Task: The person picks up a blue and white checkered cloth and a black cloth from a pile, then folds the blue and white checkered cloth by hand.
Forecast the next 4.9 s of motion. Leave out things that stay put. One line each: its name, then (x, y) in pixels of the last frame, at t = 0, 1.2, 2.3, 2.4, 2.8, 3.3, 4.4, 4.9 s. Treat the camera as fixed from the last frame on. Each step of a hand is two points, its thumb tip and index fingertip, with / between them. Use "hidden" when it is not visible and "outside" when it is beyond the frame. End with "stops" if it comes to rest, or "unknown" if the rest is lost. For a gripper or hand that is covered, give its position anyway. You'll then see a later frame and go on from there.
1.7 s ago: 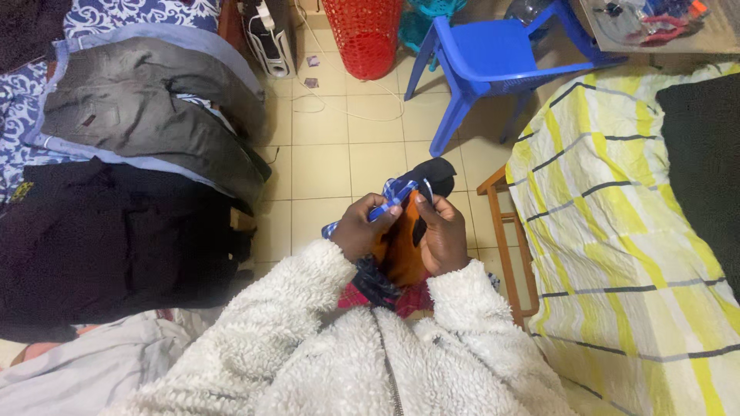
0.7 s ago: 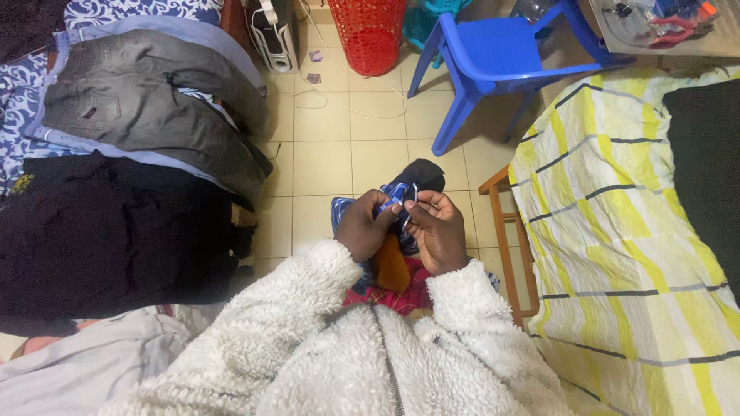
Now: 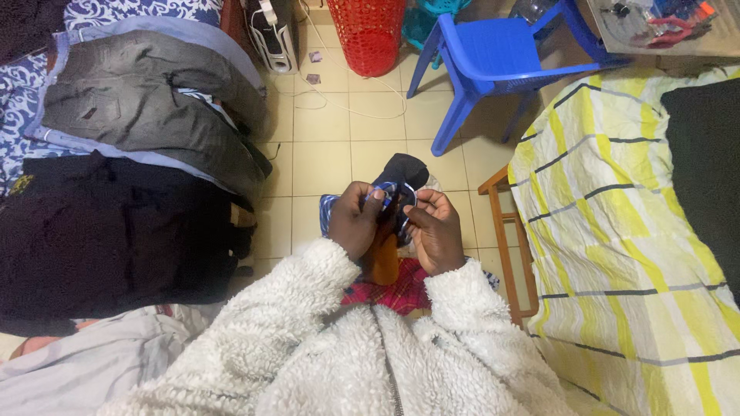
left hand: (380, 193)/(377, 199) (390, 204)/(383, 209) (390, 209)/(381, 210) (391, 212)/(383, 214) (383, 212)/(373, 214) (385, 209)/(376, 209) (386, 209)/(383, 217) (387, 211)/(384, 218)
right hand: (409, 208)/(420, 194) (402, 221)/(418, 199) (412, 210)/(419, 197) (410, 212)/(419, 198) (412, 210)/(422, 194) (398, 213)/(405, 199) stops

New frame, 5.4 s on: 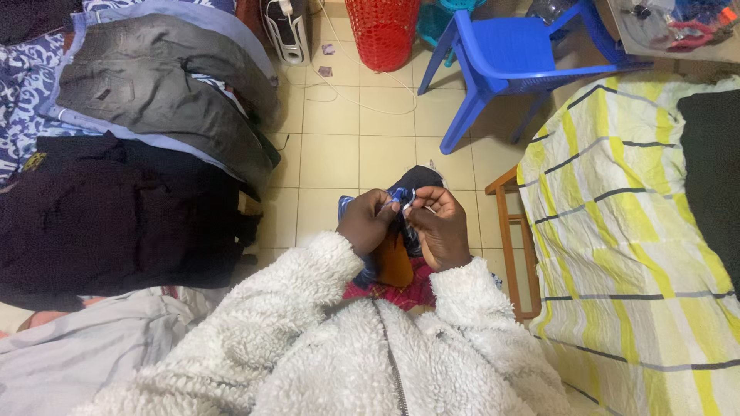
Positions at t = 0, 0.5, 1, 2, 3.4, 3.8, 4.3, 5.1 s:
right hand: (410, 211)/(420, 193) (406, 212)/(416, 198) (396, 212)/(403, 200) (398, 215)/(403, 218) (407, 213)/(408, 207) (400, 210)/(402, 204) (399, 205)/(401, 204) (407, 208)/(405, 210)

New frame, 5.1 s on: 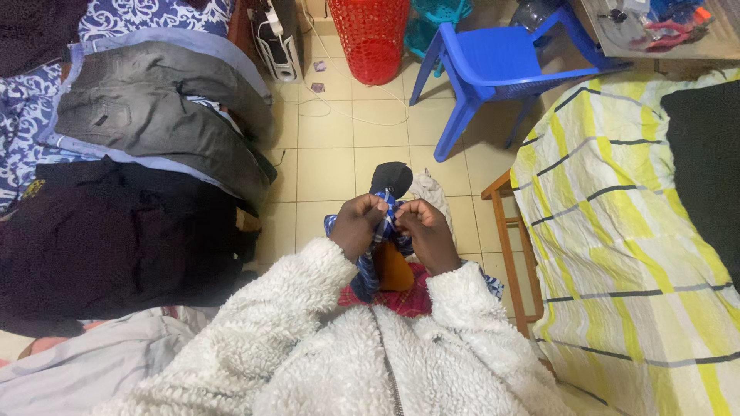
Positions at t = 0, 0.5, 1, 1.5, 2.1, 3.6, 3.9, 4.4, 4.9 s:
left hand: (385, 206)/(387, 214) (377, 196)/(379, 205) (376, 193)/(379, 203) (365, 189)/(371, 196) (360, 186)/(364, 194) (355, 189)/(361, 186) (356, 186)/(364, 187) (356, 185)/(362, 185) (351, 185)/(357, 184)
right hand: (401, 214)/(399, 216) (393, 233)/(393, 225) (396, 226)/(399, 221) (397, 236)/(405, 234) (405, 231)/(403, 234) (378, 232)/(384, 235) (375, 237)/(387, 239) (377, 235)/(386, 235) (372, 233)/(374, 226)

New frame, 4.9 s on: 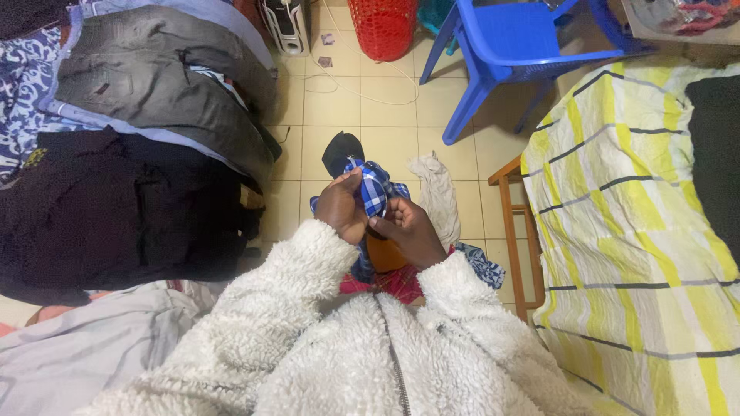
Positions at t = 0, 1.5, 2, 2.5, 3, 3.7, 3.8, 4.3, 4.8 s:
blue and white checkered garment with black and orange parts: (373, 214) (374, 212) (383, 210) (395, 209) (387, 212) (385, 215) (385, 216) (374, 216) (373, 216)
left hand: (354, 170)/(361, 169) (344, 174)/(355, 172) (357, 184)/(363, 188) (388, 186)/(395, 216) (383, 188)/(382, 197) (379, 189)/(380, 196) (378, 185)/(377, 194) (368, 174)/(361, 189) (359, 167)/(356, 178)
right hand: (374, 221)/(377, 213) (392, 205)/(394, 199) (412, 196)/(411, 194) (414, 196)/(413, 193) (400, 210)/(401, 198) (401, 195)/(399, 192) (401, 194)/(399, 190) (400, 209)/(408, 207) (403, 211)/(408, 204)

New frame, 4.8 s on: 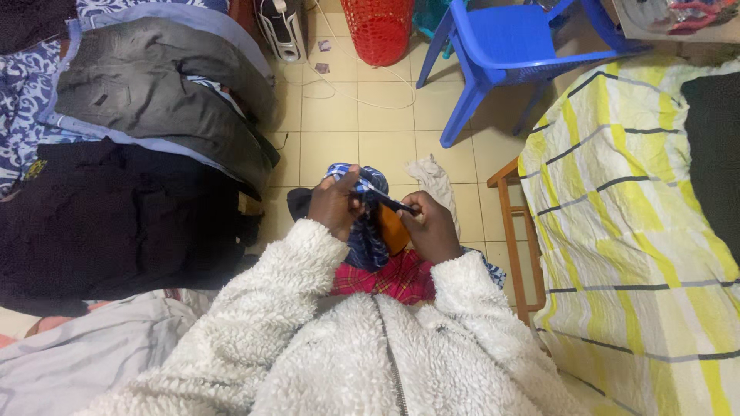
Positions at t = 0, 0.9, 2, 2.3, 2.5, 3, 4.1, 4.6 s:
blue and white checkered garment with black and orange parts: (370, 217) (370, 216) (361, 223) (363, 221) (365, 219) (362, 220) (393, 229) (397, 230)
left hand: (355, 169)/(352, 180) (350, 165)/(355, 177) (333, 160)/(345, 176) (333, 158)/(347, 171) (349, 187)/(340, 169) (337, 154)/(354, 165) (402, 218)/(402, 215) (405, 211)/(402, 219)
right hand: (400, 213)/(405, 205) (416, 193)/(415, 213) (396, 207)/(400, 212) (387, 221)/(386, 219) (383, 233)/(384, 230) (371, 234)/(373, 227) (402, 204)/(401, 208) (413, 201)/(410, 208)

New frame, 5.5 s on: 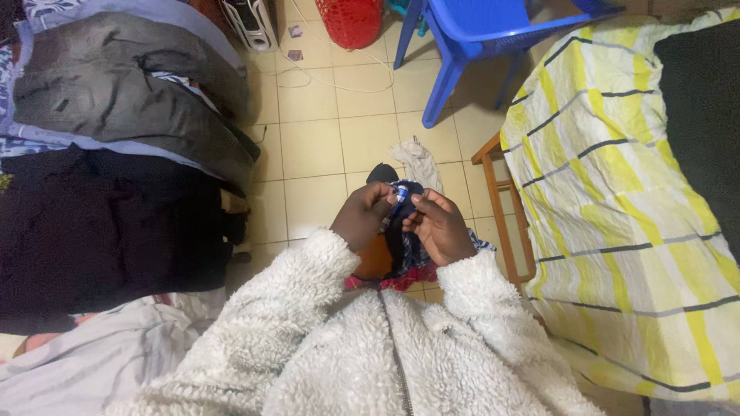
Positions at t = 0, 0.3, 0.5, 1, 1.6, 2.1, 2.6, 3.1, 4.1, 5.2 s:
blue and white checkered garment with black and orange parts: (392, 225) (373, 225) (367, 225) (369, 239) (375, 247) (374, 250) (371, 251) (370, 255) stops
left hand: (394, 199)/(396, 204) (366, 199)/(369, 206) (358, 199)/(363, 207) (364, 210)/(363, 210) (376, 223)/(377, 217) (376, 221)/(375, 218) (372, 227)/(370, 219) (374, 233)/(376, 227) (380, 232)/(377, 224) (366, 228)/(370, 226)
right hand: (418, 197)/(416, 203) (399, 206)/(396, 206) (394, 207)/(389, 206) (391, 214)/(390, 209) (394, 225)/(394, 219) (388, 227)/(387, 218) (396, 227)/(388, 224) (388, 234)/(389, 228) (388, 228)/(389, 226) (384, 231)/(384, 235)

